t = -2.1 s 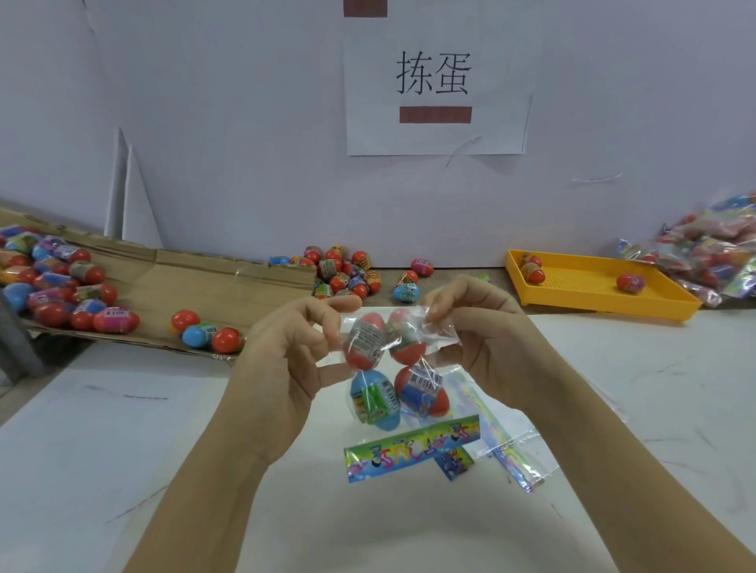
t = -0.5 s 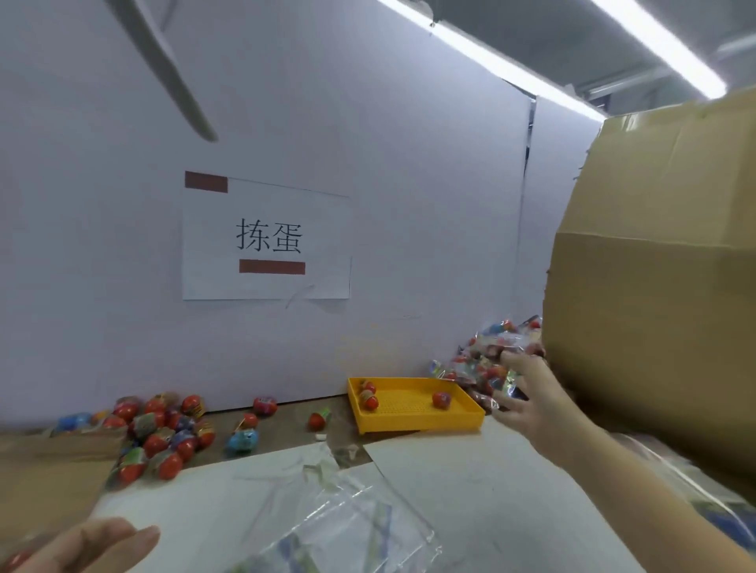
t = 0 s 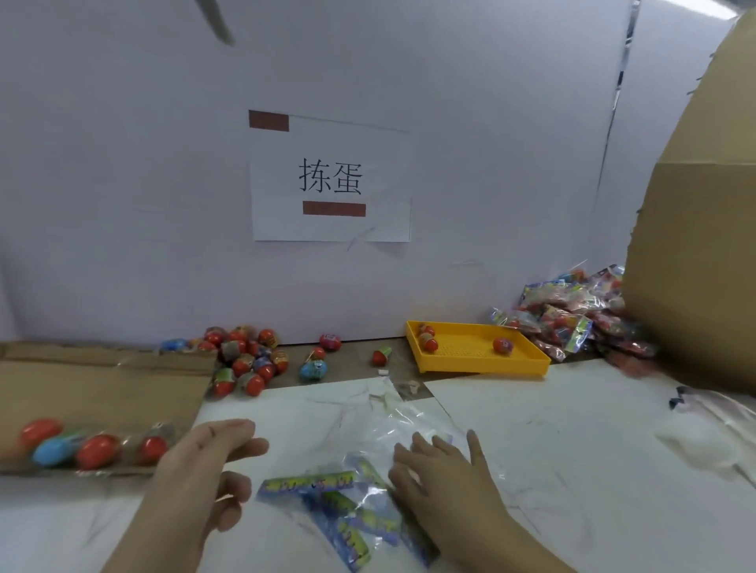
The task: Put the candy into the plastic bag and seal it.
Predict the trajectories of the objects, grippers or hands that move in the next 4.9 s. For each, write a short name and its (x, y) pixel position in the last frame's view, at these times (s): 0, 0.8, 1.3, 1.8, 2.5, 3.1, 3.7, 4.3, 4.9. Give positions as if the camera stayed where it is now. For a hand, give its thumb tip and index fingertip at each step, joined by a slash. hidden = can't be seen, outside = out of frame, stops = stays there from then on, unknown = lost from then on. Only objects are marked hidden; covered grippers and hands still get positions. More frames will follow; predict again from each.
clear plastic bag with colorful header: (348, 455) (290, 474) (272, 463) (269, 463) (272, 444) (271, 438) (280, 438) (279, 427) (286, 436)
blue candy egg: (313, 370) (313, 370) (316, 378) (320, 386) (329, 413) (372, 340) (294, 404) (308, 391) (314, 440)
left hand: (254, 426)/(256, 432) (277, 466)/(277, 454) (287, 438)/(293, 442) (286, 438)/(277, 440) (253, 411)/(264, 392) (274, 439)/(264, 421) (309, 439)/(287, 418) (299, 445)/(269, 417) (293, 432)/(278, 406)
right hand: (392, 458)/(387, 432) (298, 418)/(340, 379) (311, 361)/(317, 320) (306, 393)/(305, 360) (281, 406)/(290, 412) (364, 346)/(381, 320) (304, 392)/(303, 383) (324, 379)/(310, 362) (301, 413)/(276, 413)

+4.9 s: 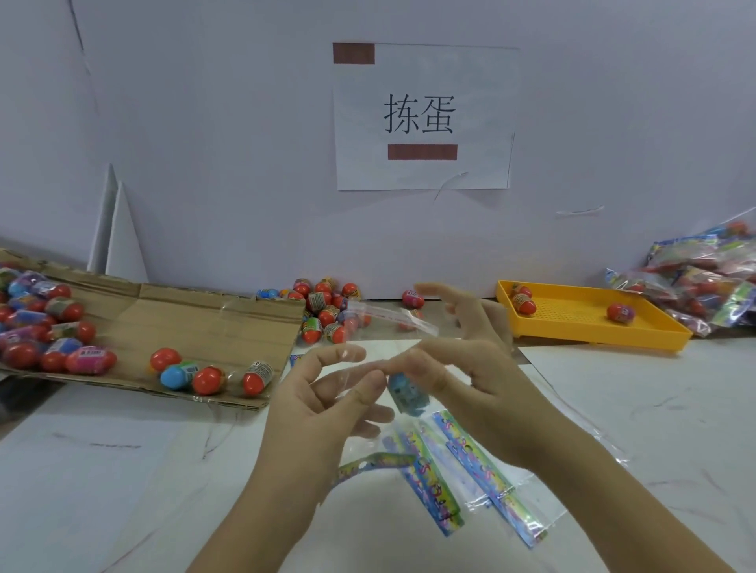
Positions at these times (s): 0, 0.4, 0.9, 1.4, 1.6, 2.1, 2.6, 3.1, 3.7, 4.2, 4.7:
clear plastic bag with colorful header: (380, 384) (382, 393) (354, 382) (290, 335) (313, 348) (335, 354) (368, 367) (380, 377) (385, 376) (388, 417) (384, 394)
blue candy egg: (408, 392) (400, 380) (370, 416) (281, 371) (299, 374) (325, 388) (346, 402) (349, 406) (359, 414) (371, 457) (368, 430)
red candy egg with green wrapper: hidden hidden hidden hidden hidden (395, 259) (383, 339) (401, 304) (418, 315) (407, 369) (401, 376)
left hand: (385, 381)/(368, 354) (374, 367)/(374, 346) (375, 382)/(382, 372) (330, 377)/(310, 337) (349, 390)/(325, 333) (373, 400)/(333, 330) (397, 426)/(374, 350) (384, 407)/(373, 359) (392, 424)/(375, 341) (383, 379)/(410, 377) (344, 351)/(375, 324)
right hand: (397, 360)/(367, 359) (392, 358)/(379, 359) (372, 390)/(372, 357) (343, 345)/(333, 319) (324, 350)/(320, 325) (393, 260)/(394, 221) (370, 321)/(352, 311) (410, 282)/(398, 274) (395, 316)/(416, 304) (401, 350)/(403, 351) (397, 322)/(408, 262)

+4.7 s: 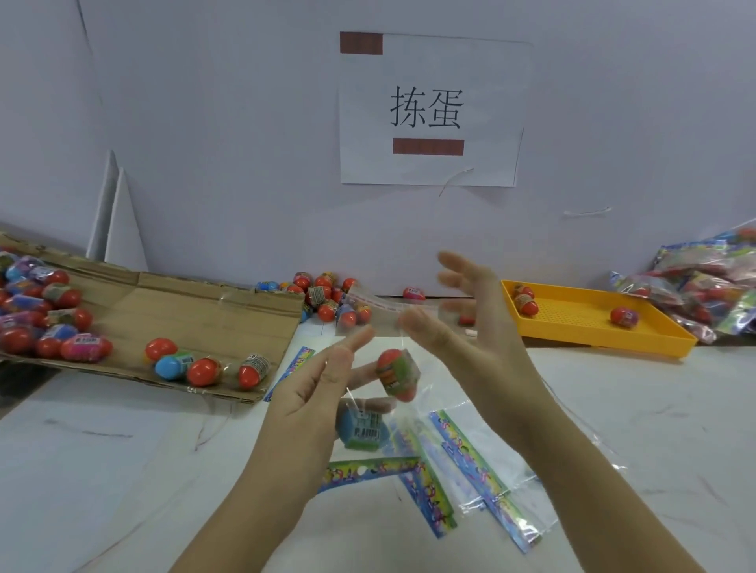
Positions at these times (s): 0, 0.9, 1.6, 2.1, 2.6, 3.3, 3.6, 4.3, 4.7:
clear plastic bag with colorful header: (380, 392) (375, 390) (360, 368) (366, 368) (365, 385) (340, 379) (338, 367) (357, 365) (358, 375)
blue candy egg: (363, 429) (370, 433) (354, 415) (343, 408) (357, 427) (338, 418) (334, 400) (344, 412) (347, 426)
red candy egg with green wrapper: (398, 375) (401, 402) (382, 393) (380, 394) (384, 407) (370, 412) (366, 383) (372, 401) (376, 414)
red candy egg with green barcode wrapper: (467, 317) (467, 317) (460, 315) (381, 248) (346, 340) (349, 378) (329, 352) (349, 357) (349, 382)
red candy egg with orange wrapper: (407, 315) (407, 315) (407, 315) (407, 315) (406, 306) (403, 293) (402, 288) (342, 301) (323, 329)
left hand: (340, 347)/(374, 321) (396, 390)/(394, 366) (375, 390)/(373, 351) (389, 393)/(366, 333) (384, 364)/(390, 362) (337, 347)/(363, 342) (340, 340)/(346, 335) (367, 357)/(375, 332) (367, 357)/(374, 355)
right hand: (395, 320)/(409, 258) (379, 373)/(384, 313) (459, 316)/(459, 307) (373, 250)/(398, 216) (335, 322)/(344, 319) (399, 310)/(387, 278) (397, 290)/(399, 283) (345, 284)/(361, 289) (322, 310)/(348, 323)

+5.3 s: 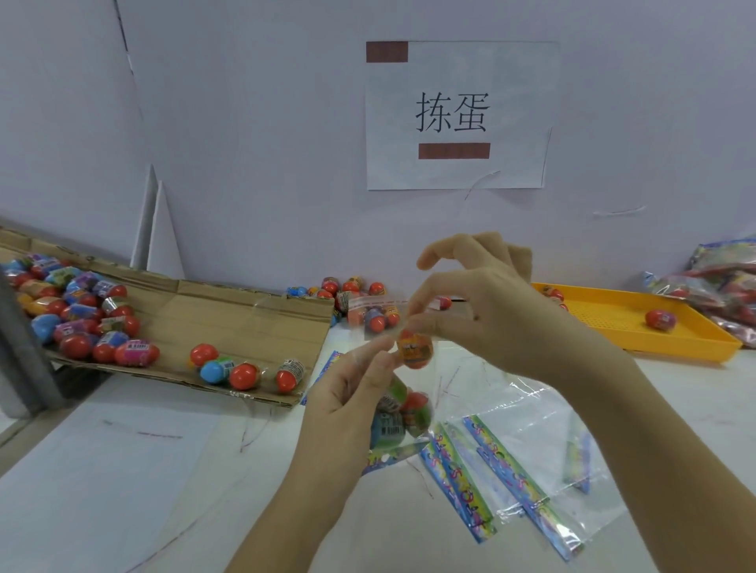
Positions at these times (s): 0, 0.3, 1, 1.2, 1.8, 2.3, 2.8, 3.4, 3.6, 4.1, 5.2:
clear plastic bag with colorful header: (392, 380) (385, 380) (430, 449) (439, 471) (414, 449) (398, 436) (400, 438) (426, 451) (435, 453) (434, 444) (434, 437)
blue candy egg: (385, 428) (380, 424) (412, 486) (426, 504) (396, 476) (384, 466) (385, 465) (408, 474) (423, 474) (416, 456) (418, 455)
red candy egg with green wrapper: (416, 413) (413, 410) (458, 485) (470, 504) (439, 468) (420, 451) (418, 451) (449, 466) (465, 467) (460, 456) (463, 448)
red candy egg with green barcode wrapper: (392, 393) (384, 386) (416, 435) (434, 450) (397, 426) (380, 419) (383, 421) (413, 426) (429, 424) (422, 410) (419, 406)
red candy egg with orange wrapper: (413, 348) (411, 367) (453, 421) (465, 445) (428, 409) (405, 401) (406, 403) (437, 410) (453, 415) (454, 400) (451, 388)
thin clear adhesive backing strip: hidden hidden (433, 340) (456, 339) (505, 338) (587, 372) hidden hidden hidden hidden hidden
left hand: (389, 356)/(409, 338) (373, 348)/(393, 328) (397, 360)/(417, 349) (420, 383)/(433, 341) (371, 371)/(393, 345) (351, 371)/(362, 337) (354, 368)/(365, 335) (379, 370)/(395, 340) (416, 374)/(405, 339) (406, 382)/(402, 359) (380, 381)/(396, 393)
right hand: (400, 326)/(402, 325) (386, 289)/(376, 282) (429, 344)/(439, 310) (423, 350)/(419, 341) (540, 319)/(543, 325) (592, 390)/(571, 367) (539, 373)/(521, 342) (437, 389)/(417, 379) (443, 402)/(423, 397) (460, 381)/(437, 366) (483, 380)/(471, 363)

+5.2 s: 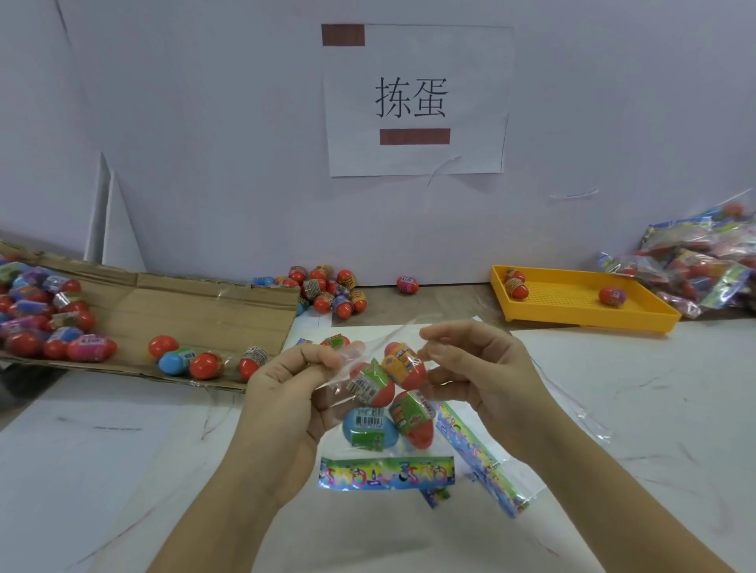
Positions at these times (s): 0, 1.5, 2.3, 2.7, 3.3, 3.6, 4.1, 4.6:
clear plastic bag with colorful header: (385, 411) (393, 408) (417, 427) hidden hidden hidden hidden hidden
blue candy egg: (370, 429) (376, 424) (401, 443) hidden hidden hidden hidden hidden
red candy egg with green wrapper: (412, 419) (419, 413) (446, 448) hidden hidden hidden hidden hidden
red candy egg with green barcode wrapper: (371, 383) (377, 380) (405, 402) hidden hidden hidden hidden hidden
red candy egg with orange wrapper: (404, 365) (410, 360) (443, 384) hidden hidden hidden hidden hidden
clear plastic bag with colorful header: hidden hidden hidden hidden hidden (471, 419) (361, 401) (383, 401)
left hand: (336, 362)/(347, 371) (376, 389)/(348, 367) (374, 369)/(382, 375) unknown
right hand: (431, 355)/(419, 340) (442, 363)/(455, 354) (435, 415)/(431, 381) unknown

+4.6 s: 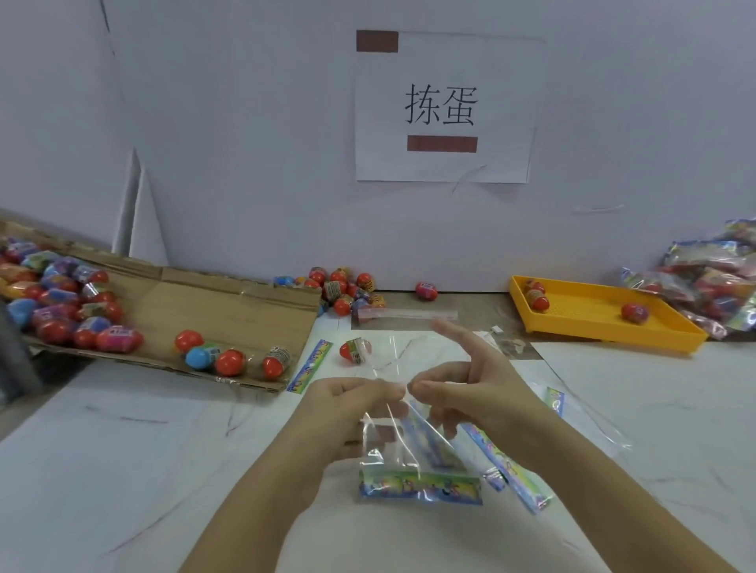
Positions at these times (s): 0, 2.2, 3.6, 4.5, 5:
red candy egg with dark green wrapper: (356, 350) (427, 302) (373, 377) (293, 346) (307, 357)
clear plastic bag with colorful header: (411, 408) (364, 381) (352, 372) (287, 325) (306, 336)
left hand: (413, 396)/(410, 394) (377, 358)/(378, 348) (352, 332)/(364, 322) (306, 315)/(312, 309) unknown
right hand: (406, 396)/(424, 324) (410, 309)/(398, 288) (361, 341)/(365, 333) (354, 337)/(338, 313) unknown

